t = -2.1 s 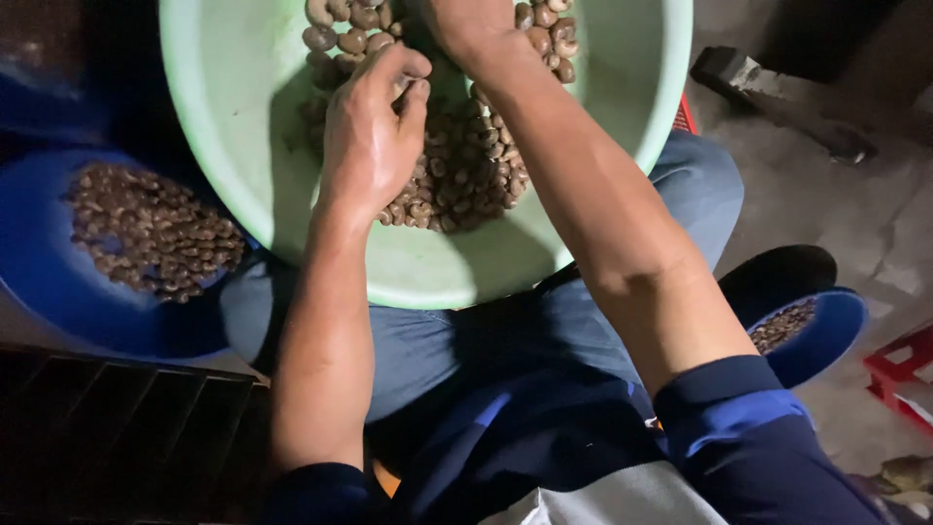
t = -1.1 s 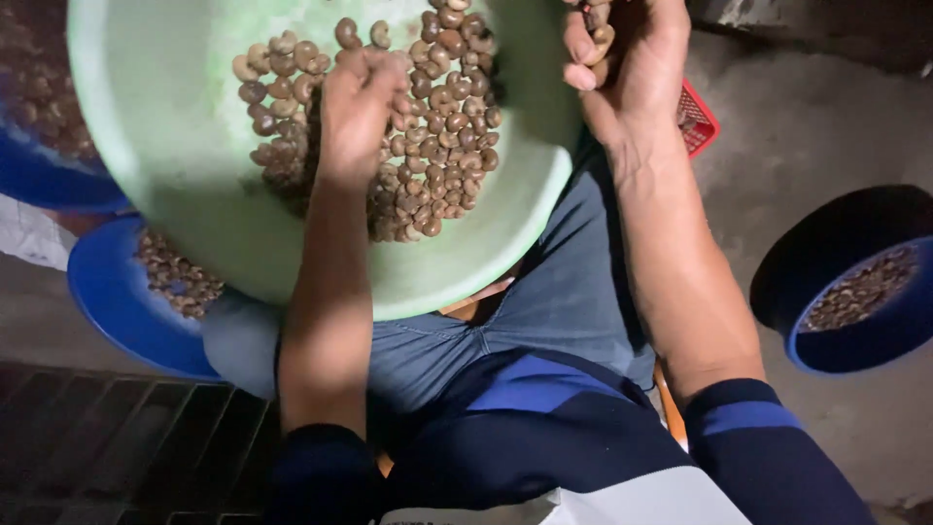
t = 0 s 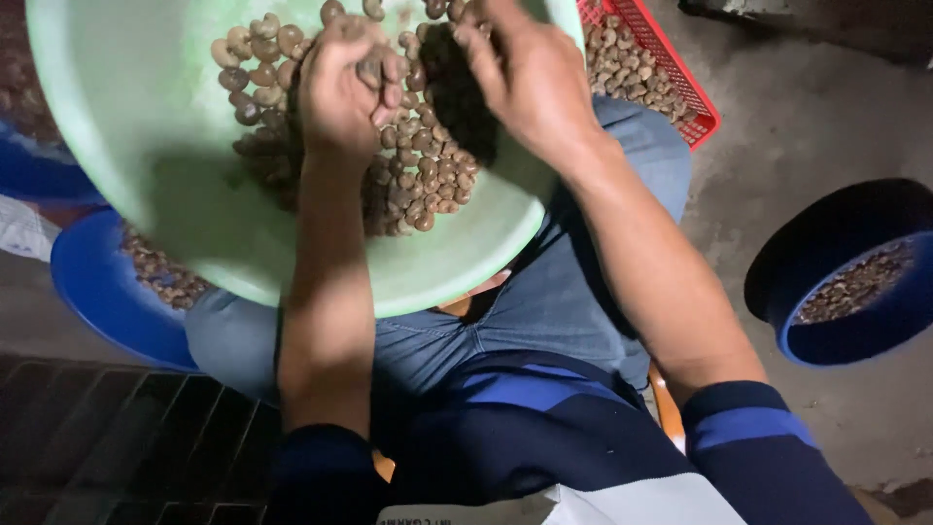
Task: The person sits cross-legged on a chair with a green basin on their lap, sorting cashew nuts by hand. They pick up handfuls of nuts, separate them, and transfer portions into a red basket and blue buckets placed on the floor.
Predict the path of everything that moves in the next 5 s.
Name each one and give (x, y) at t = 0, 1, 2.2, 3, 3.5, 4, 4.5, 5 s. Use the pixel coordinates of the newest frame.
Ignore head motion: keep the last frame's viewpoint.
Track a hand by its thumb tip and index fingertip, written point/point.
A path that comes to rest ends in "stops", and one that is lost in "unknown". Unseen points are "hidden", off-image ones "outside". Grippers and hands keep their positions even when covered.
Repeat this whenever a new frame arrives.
handful of cashew nuts: hidden (448, 64) hidden (491, 194) (457, 212) (434, 235) (450, 232) (463, 249)
handful of cashew nuts: (375, 70) (367, 165) hidden (353, 148) (386, 185) (427, 233) hidden hidden
left hand: (360, 44)/(378, 40) (363, 135)/(371, 124) (340, 82)/(346, 70) (331, 94)/(351, 110) unknown
right hand: (473, 34)/(478, 19) (446, 77)/(443, 76) (443, 77)/(442, 37) (486, 148)/(455, 172) (453, 166)/(430, 191) (433, 178)/(412, 233) (447, 180)/(456, 220) (456, 194)/(458, 236)

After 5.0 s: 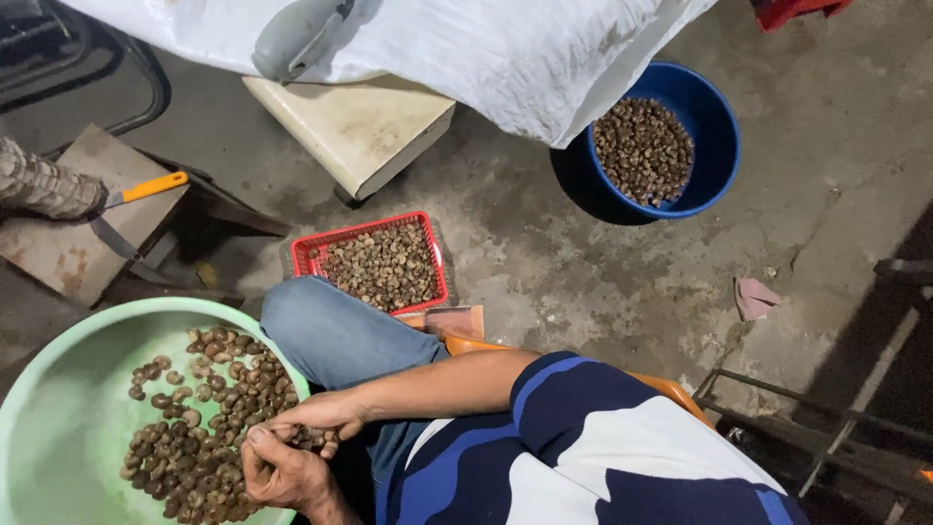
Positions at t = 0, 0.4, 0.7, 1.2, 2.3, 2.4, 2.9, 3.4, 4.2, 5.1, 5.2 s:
handful of cashew nuts: (311, 437) (313, 435) (290, 411) (343, 264) hidden hidden hidden hidden hidden hidden hidden
left hand: (256, 437)/(283, 433) (262, 444)/(289, 433) (201, 508)/(237, 470) outside (253, 459)/(246, 446) (259, 458)/(257, 439) (255, 447)/(252, 418) (258, 441)/(253, 426) (277, 425)/(279, 411) outside outside
right hand: (265, 425)/(296, 437) (268, 424)/(288, 449) (253, 400)/(266, 428) (323, 239)/(322, 256) (233, 311)/(212, 304) (218, 350)/(193, 344) (215, 362)/(196, 356) (213, 363)/(197, 355) (211, 368)/(196, 361) (210, 438)/(177, 455) (204, 454)/(186, 463)

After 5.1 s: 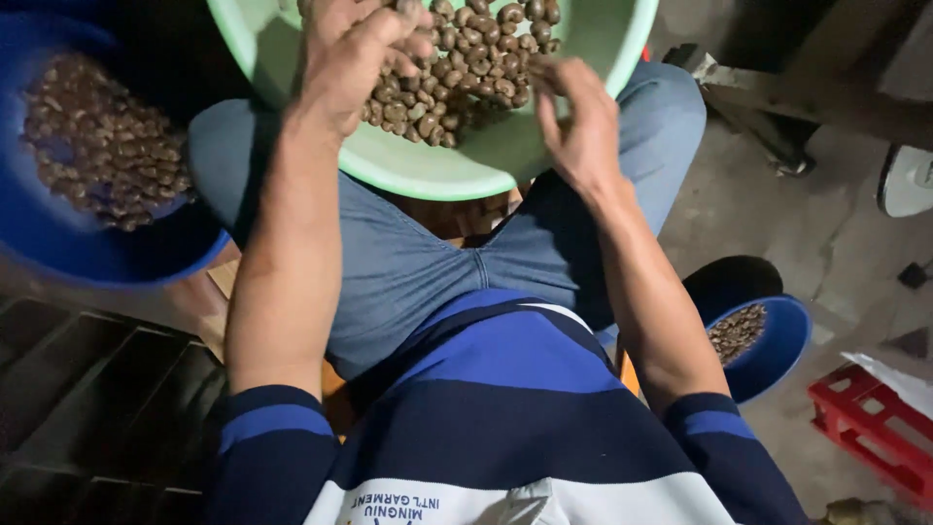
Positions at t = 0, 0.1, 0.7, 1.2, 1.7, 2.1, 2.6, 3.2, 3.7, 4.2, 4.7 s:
handful of cashew nuts: (399, 32) (397, 33) hidden hidden (419, 30) (439, 45) (439, 47) hidden hidden hidden hidden
handful of cashew nuts: hidden hidden hidden (598, 40) hidden hidden hidden (530, 52) (557, 47) (546, 60) (550, 60)
left hand: (411, 17)/outside (407, 4)/outside (418, 32)/(417, 17) (409, 68)/(407, 60) (450, 37)/(442, 26) (453, 19)/(462, 14) (456, 43)/(462, 45) (403, 92)/(409, 92) (409, 86)/(416, 93) (427, 59)/(431, 43) (419, 107)/(417, 106)
right hand: (546, 100)/(535, 64) (500, 79)/(490, 56) (491, 46)/(490, 20) (632, 16)/(594, 13) (504, 88)/(516, 49) (520, 36)/(525, 21) (495, 81)/(485, 57) (536, 23)/(519, 36) (583, 10)/(558, 29) (557, 23)/(544, 25) (564, 24)/(555, 28)

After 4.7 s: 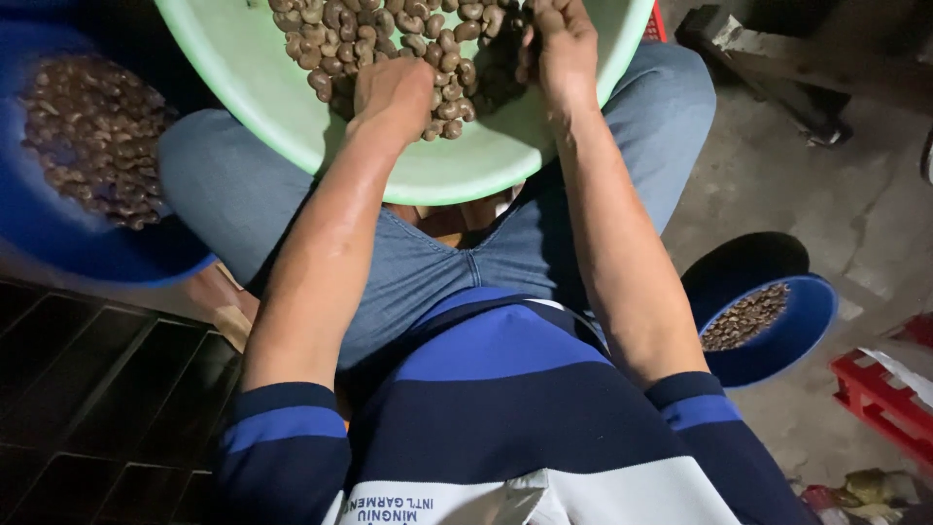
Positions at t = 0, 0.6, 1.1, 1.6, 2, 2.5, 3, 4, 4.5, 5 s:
handful of cashew nuts: hidden (414, 56) (392, 33) (405, 40) (426, 40) (437, 41) (430, 69) (457, 68) stops
handful of cashew nuts: (534, 44) hidden hidden hidden hidden (478, 62) (469, 85) hidden hidden hidden
left hand: (406, 103)/(404, 102) (446, 41)/(450, 39) outside/(427, 13) outside (426, 2)/(441, 11) outside/(447, 12) (442, 4)/(453, 34) (476, 45)/(473, 50) stops
right hand: (546, 3)/(537, 8) (460, 98)/(457, 82) (484, 71)/(486, 27) (506, 38)/(519, 23) (518, 29)/(522, 23) (482, 27)/(474, 46) (454, 80)/(446, 57) (537, 38)/(548, 12) (530, 37)/(529, 16) (526, 48)/(534, 38)

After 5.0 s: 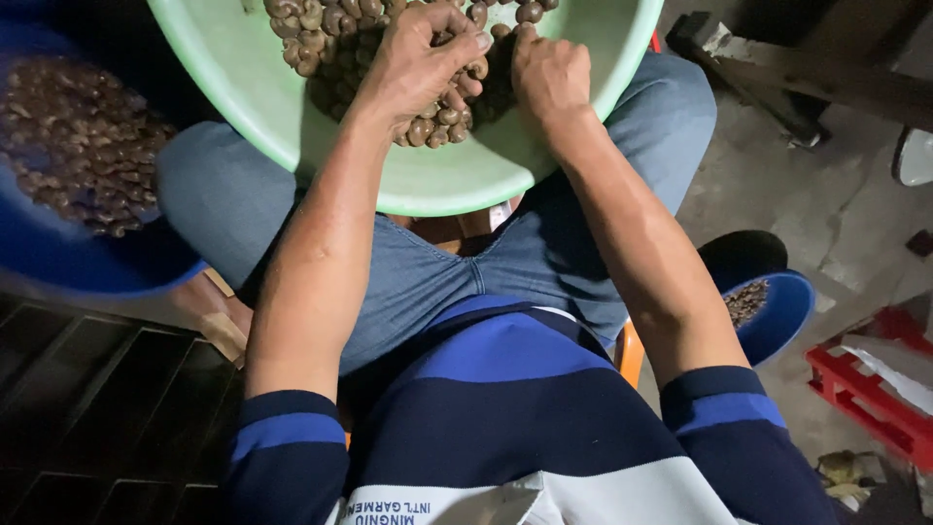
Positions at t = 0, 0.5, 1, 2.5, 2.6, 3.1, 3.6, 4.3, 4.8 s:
handful of cashew nuts: (465, 69) (467, 71) (468, 70) (466, 62) (466, 62) (462, 58) (462, 58) (443, 56) (443, 58)
handful of cashew nuts: hidden hidden hidden (518, 71) (518, 72) (520, 71) (518, 73) (550, 56) (543, 25)
left hand: (483, 42)/(479, 49) (487, 45)/(484, 50) (489, 48)/(482, 56) (493, 52)/(488, 56) (495, 53)/(490, 57) (497, 54)/(485, 53) (496, 59)/(496, 42) (460, 37)/(460, 27) (452, 23)/(463, 22)
right hand: (528, 48)/(536, 38) (527, 45)/(538, 47) (523, 58)/(536, 30) (521, 41)/(507, 51) (516, 46)/(500, 54) (518, 30)/(511, 45) (515, 39)/(509, 49) (564, 26)/(554, 11) (530, 18)/(531, 1)

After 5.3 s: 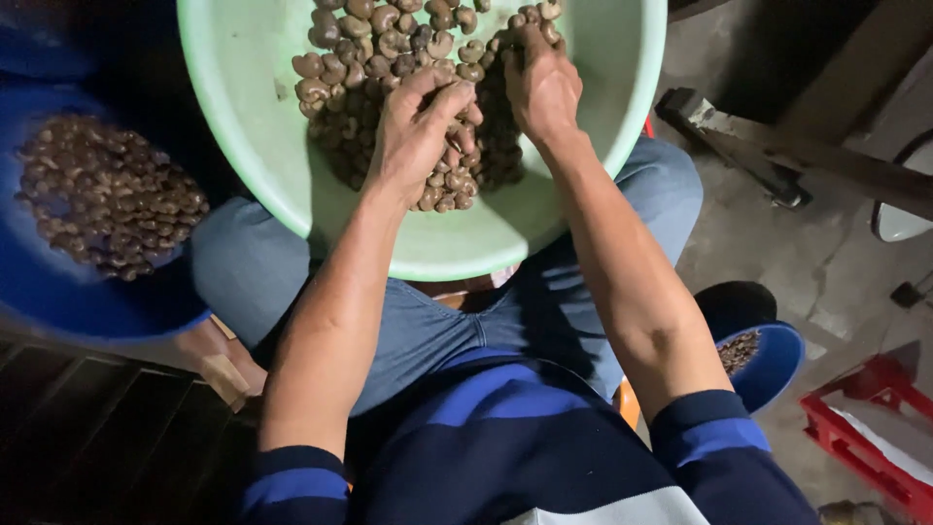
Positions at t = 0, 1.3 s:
handful of cashew nuts: (450, 124) (489, 190)
left hand: (465, 94)/(471, 96) (488, 137)/(489, 153)
right hand: (511, 58)/(516, 33) (523, 148)/(486, 192)

